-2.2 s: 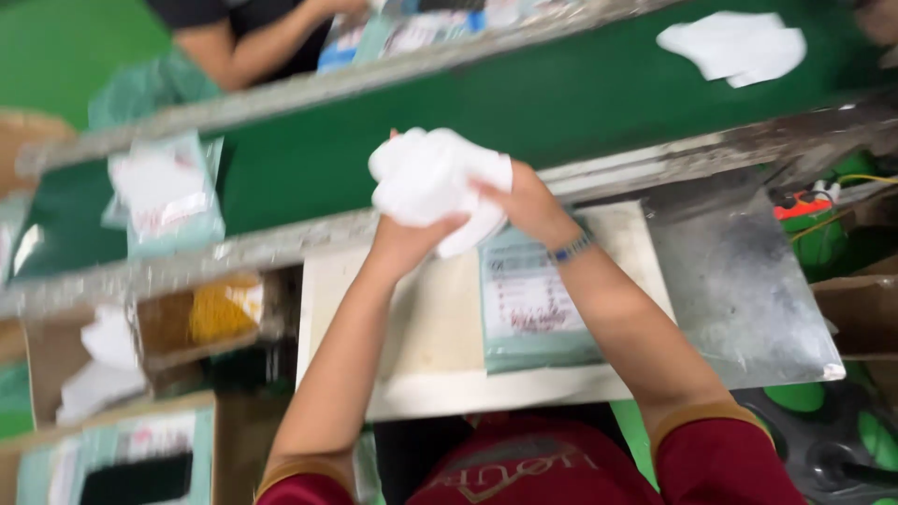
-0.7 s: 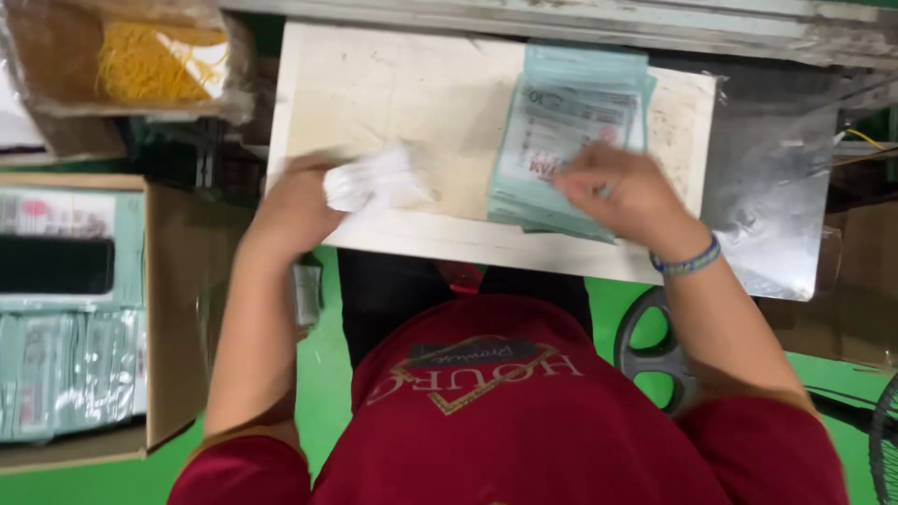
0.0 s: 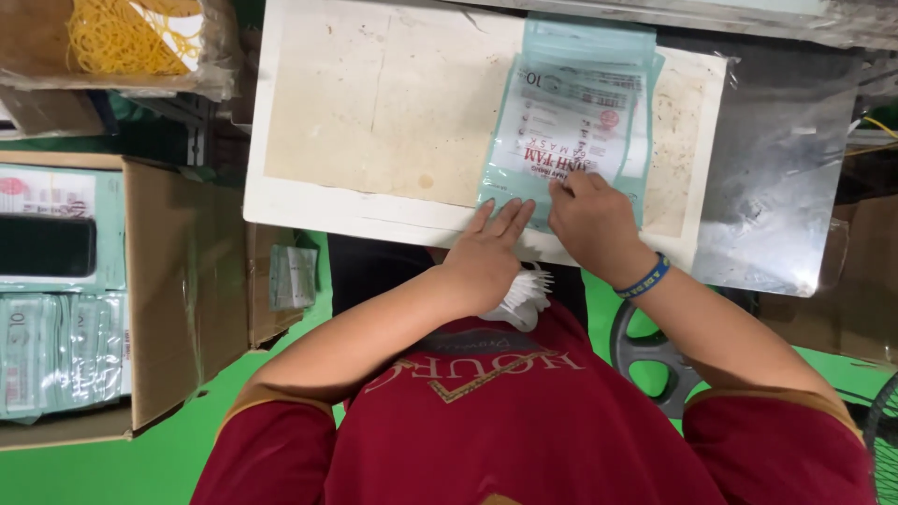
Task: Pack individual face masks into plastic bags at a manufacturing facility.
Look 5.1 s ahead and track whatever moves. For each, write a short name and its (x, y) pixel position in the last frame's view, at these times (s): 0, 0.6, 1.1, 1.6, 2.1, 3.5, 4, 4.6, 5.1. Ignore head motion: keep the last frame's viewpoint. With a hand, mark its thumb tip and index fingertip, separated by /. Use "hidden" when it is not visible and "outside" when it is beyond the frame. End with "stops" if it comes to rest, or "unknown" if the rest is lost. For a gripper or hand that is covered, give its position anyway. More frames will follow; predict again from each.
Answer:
stack of white face masks: (522, 295) (522, 296) (504, 268) (449, 200) (460, 282) (444, 332) (454, 335) (295, 42) outside
teal printed plastic mask bag: (564, 140) (554, 159) (548, 155) (532, 159) (462, 280) (455, 309) (473, 307) (268, 39) outside
left hand: (496, 280)/(493, 277) (498, 272)/(501, 255) (483, 270)/(493, 251) (457, 204)/(461, 184) (471, 297)/(462, 291) (458, 295)/(446, 274) (478, 300)/(450, 291) (173, 122)/(168, 90) (313, 172)/(288, 149)
right hand: (557, 204)/(556, 187) (561, 192)/(559, 176) (549, 187)/(529, 176) (468, 227)/(459, 176) (472, 267)/(463, 233) unknown

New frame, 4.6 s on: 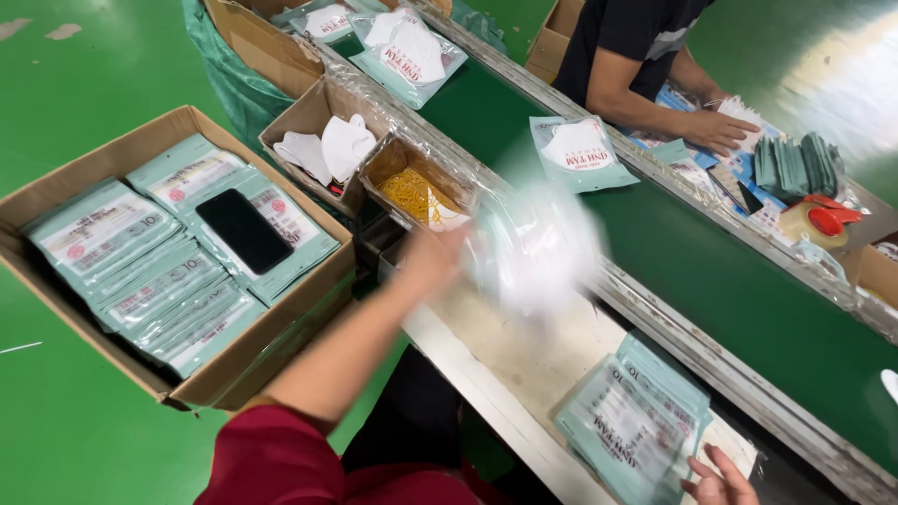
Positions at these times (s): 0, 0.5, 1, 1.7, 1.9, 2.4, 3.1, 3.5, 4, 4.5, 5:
stack of white face masks: (544, 255) (416, 50) hidden hidden hidden hidden hidden hidden hidden hidden hidden
teal printed plastic mask bag: (533, 245) (416, 58) hidden hidden hidden hidden hidden hidden hidden hidden hidden
stack of white face masks: (890, 386) (890, 386) (890, 386) (855, 342) (742, 284) (694, 268) (538, 356) (521, 350) (540, 364) (484, 342) outside
teal printed plastic mask bag: (629, 425) (629, 425) (629, 425) (629, 425) (629, 425) (629, 425) (629, 425) (629, 425) (629, 425) (629, 425) (623, 402)
left hand: (464, 247)/(475, 233) (497, 321)/(495, 298) (497, 326)/(494, 310) (503, 327)/(498, 312) (569, 310)/(575, 292) (701, 287)/(667, 234) (515, 355)/(539, 269) (516, 383)/(527, 315) (521, 375)/(529, 331) (490, 344)/(494, 319) (539, 499)/(562, 491)
right hand: (705, 476)/(713, 450) (719, 467)/(716, 460) (709, 491)/(704, 474) (841, 350)/(865, 371) (741, 307)/(763, 326) (697, 300)/(696, 304) (568, 395)/(572, 339) (515, 379)/(538, 354) (531, 378)/(534, 358) (634, 447)/(630, 427) (615, 448)/(623, 432)

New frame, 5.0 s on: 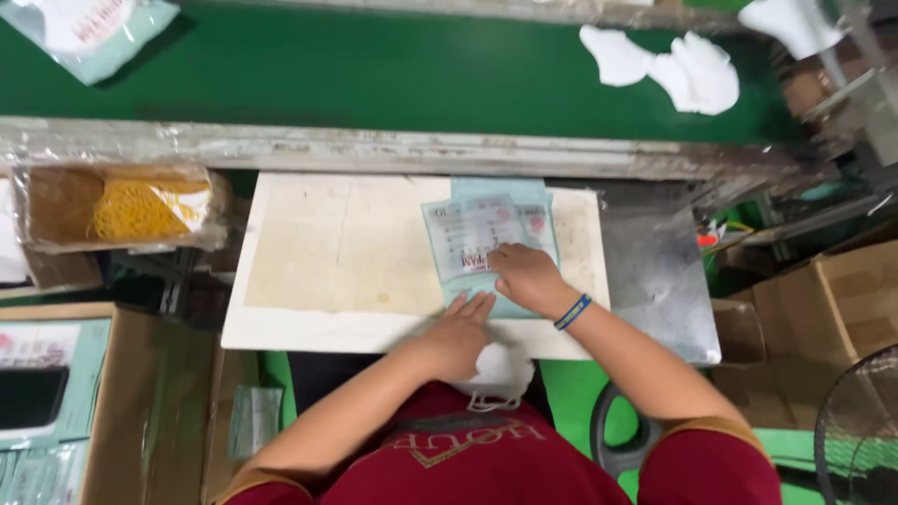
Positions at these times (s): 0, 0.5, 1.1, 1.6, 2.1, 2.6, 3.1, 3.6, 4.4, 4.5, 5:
stack of white face masks: (498, 372) (465, 318) (438, 262) (443, 318) (494, 353) (479, 362) (489, 357) (172, 126) hidden hidden hidden
teal printed plastic mask bag: (477, 248) (494, 266) (470, 253) (434, 331) (491, 344) (481, 353) (489, 346) (137, 127) hidden hidden hidden
left hand: (469, 372)/(483, 349) (449, 313)/(454, 296) (415, 273)/(437, 259) (463, 325)/(473, 307) (459, 331)/(457, 301) (465, 341)/(446, 343) (458, 345)/(448, 348) (131, 209)/(176, 221) (366, 288)/(358, 269) (368, 288)/(360, 269) (355, 286)/(345, 267)
right hand: (498, 285)/(495, 269) (502, 269)/(483, 265) (431, 308)/(424, 262) (436, 342)/(433, 289) (491, 323)/(488, 314) (501, 325)/(503, 321) (528, 316)/(523, 314) (600, 260)/(590, 246) (583, 258)/(584, 252) (584, 259)/(585, 253) (580, 266)/(585, 261)

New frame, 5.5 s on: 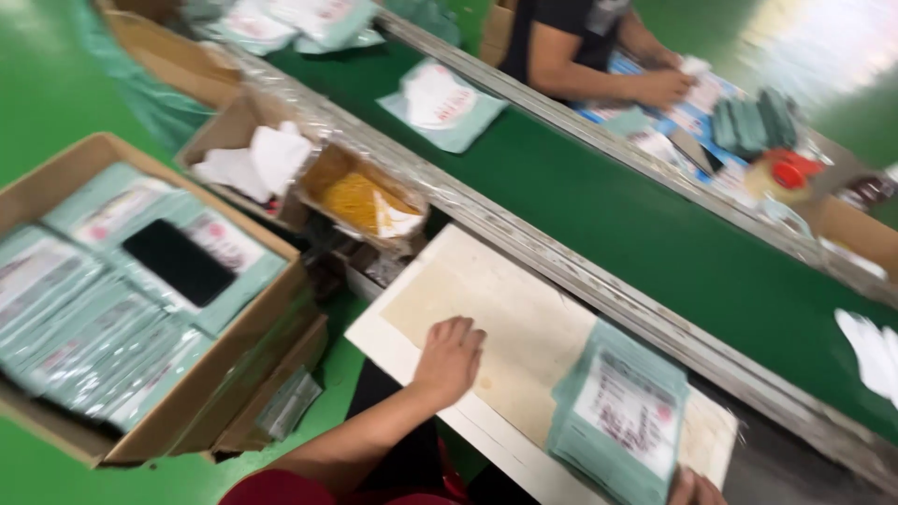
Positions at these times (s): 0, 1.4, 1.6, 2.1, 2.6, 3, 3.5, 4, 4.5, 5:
stack of white face masks: (873, 351) (793, 281) (769, 271) (628, 216) (649, 207) (539, 306) (473, 371) (483, 363) (484, 370) (563, 356)
left hand: (479, 355)/(483, 335) (475, 339)/(477, 318) (479, 340)/(480, 319) (579, 245)/(559, 217) (660, 229)/(634, 192) (536, 345)/(542, 298) (456, 375)/(472, 330) (467, 369)/(486, 329) (461, 367)/(482, 341) (511, 386)/(518, 346)
right hand: (682, 474)/(691, 472) (848, 336)/outside (782, 298)/(806, 318) (687, 252)/(700, 253) (668, 253)/(673, 247) (584, 381)/(593, 312) (484, 381)/(495, 339) (490, 379)/(501, 345) (495, 400)/(505, 356) (535, 385)/(533, 354)

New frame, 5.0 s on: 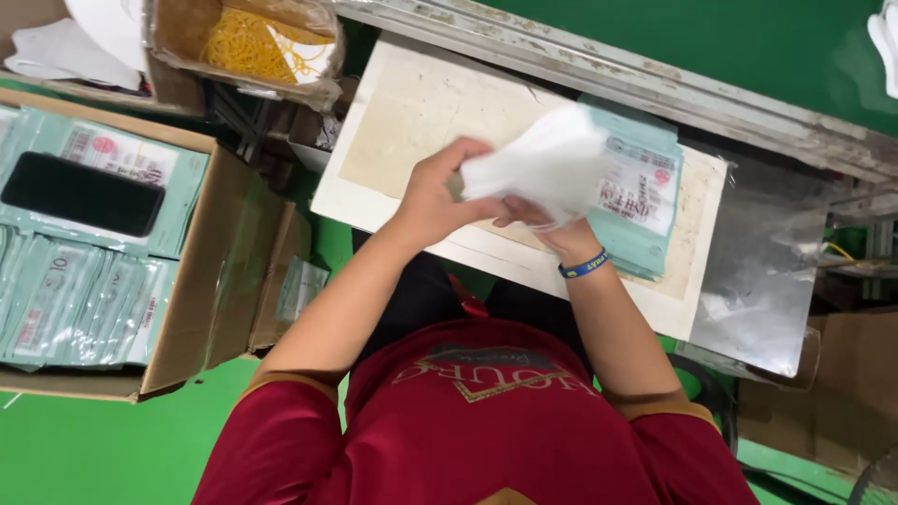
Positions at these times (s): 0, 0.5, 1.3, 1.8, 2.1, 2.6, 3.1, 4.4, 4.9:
stack of white face masks: (540, 166) (518, 225) (580, 319) (578, 230) (561, 201) (554, 190) (538, 209) (577, 301) (559, 310)
teal printed plastic mask bag: (631, 194) (631, 194) (630, 198) (640, 183) (716, 156) (628, 194) (561, 193) (577, 287) (561, 304)
left hand: (489, 207)/(485, 163) (494, 263)/(496, 222) (570, 323)/(557, 294) (564, 233)/(572, 210) (562, 200)/(563, 183) (541, 204)/(546, 191) (517, 234)/(532, 213) (573, 277)/(586, 229) (547, 279)/(536, 272)
right hand: (515, 199)/(506, 170) (534, 240)/(519, 221) (630, 219)/(630, 197) (648, 207)/(628, 196) (620, 208)/(628, 168) (548, 239)/(565, 195) (541, 261)/(556, 211) (581, 267)/(577, 259) (577, 284)/(573, 277)

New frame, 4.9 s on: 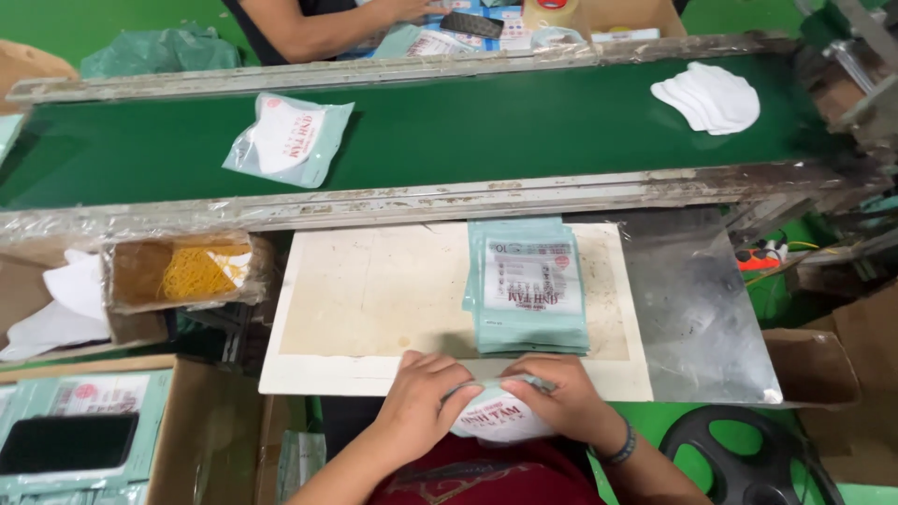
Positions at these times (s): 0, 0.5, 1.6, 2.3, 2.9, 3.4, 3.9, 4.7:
stack of white face masks: (498, 417) (515, 417) (249, 156) (249, 156) (249, 156) (249, 156) (249, 156) hidden
teal printed plastic mask bag: (498, 410) (518, 407) (243, 165) (243, 165) (243, 165) (243, 165) (243, 165) hidden
stack of white face masks: (707, 98) (707, 98) (707, 98) (707, 98) (627, 105) (508, 126) (522, 114) (372, 343)
left hand: (479, 390)/(469, 386) (487, 401)/(471, 398) (277, 216)/(274, 205) (402, 320)/(386, 294) (408, 318)/(400, 299) (472, 161)/(430, 161) (523, 130)/(483, 96) (417, 377)/(375, 294)
right hand: (509, 386)/(506, 380) (572, 371)/(564, 359) (623, 362)/(600, 289) (636, 418)/(623, 420) (625, 131)/(657, 132) (542, 139)/(571, 123) (551, 131)/(559, 120) (400, 367)/(398, 317)

